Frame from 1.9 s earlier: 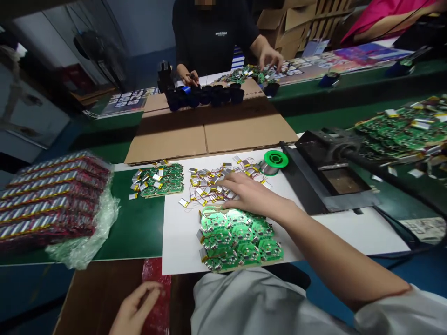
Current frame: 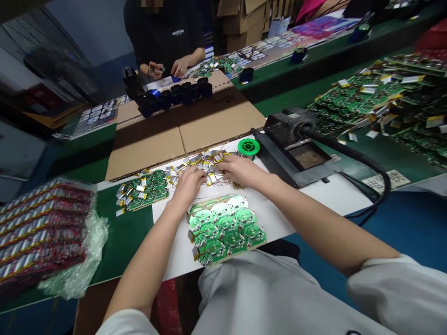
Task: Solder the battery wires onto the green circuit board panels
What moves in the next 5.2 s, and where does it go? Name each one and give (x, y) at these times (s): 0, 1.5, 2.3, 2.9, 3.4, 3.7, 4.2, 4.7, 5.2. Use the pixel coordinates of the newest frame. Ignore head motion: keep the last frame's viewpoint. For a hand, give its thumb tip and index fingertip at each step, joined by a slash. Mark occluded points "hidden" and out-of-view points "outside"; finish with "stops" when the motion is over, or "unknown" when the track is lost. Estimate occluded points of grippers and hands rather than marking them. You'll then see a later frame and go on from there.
black soldering iron: (323, 139) (323, 139) (323, 139) (323, 139) (323, 139) (323, 139) (321, 137) (290, 192) (238, 218)
small silver battery with wires: hidden (206, 186) (177, 199) (168, 204) (168, 210) (172, 210) (170, 211) (179, 215) (207, 241)
left hand: (203, 179)/(207, 180) (209, 189)/(207, 192) (182, 203)/(183, 198) (171, 203)/(174, 199) (174, 209)/(173, 204) (175, 208)/(175, 205) (174, 207)/(176, 205) (181, 216)/(183, 221) (215, 240)/(211, 244)
right hand: (226, 175)/(218, 173) (234, 187)/(232, 188) (235, 182)/(235, 189) (236, 183)/(234, 189) (249, 193)/(248, 191) (305, 188)/(315, 172) (324, 131)/(317, 131) (254, 198)/(255, 198) (217, 236)/(221, 236)

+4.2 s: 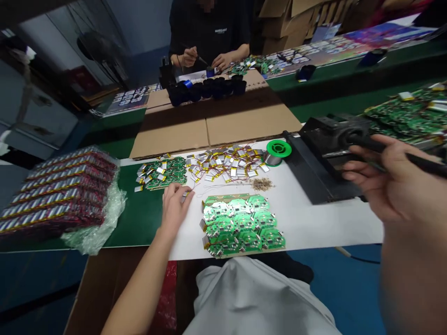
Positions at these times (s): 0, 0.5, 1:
black soldering iron: (374, 145) (330, 195) (265, 210)
small silver battery with wires: (185, 195) (198, 198) (226, 226)
left hand: (190, 192)/(191, 191) (200, 199)/(201, 204) (235, 226)/(229, 231)
right hand: (382, 138)/(369, 139) (284, 195)/(285, 194) (239, 223)/(246, 222)

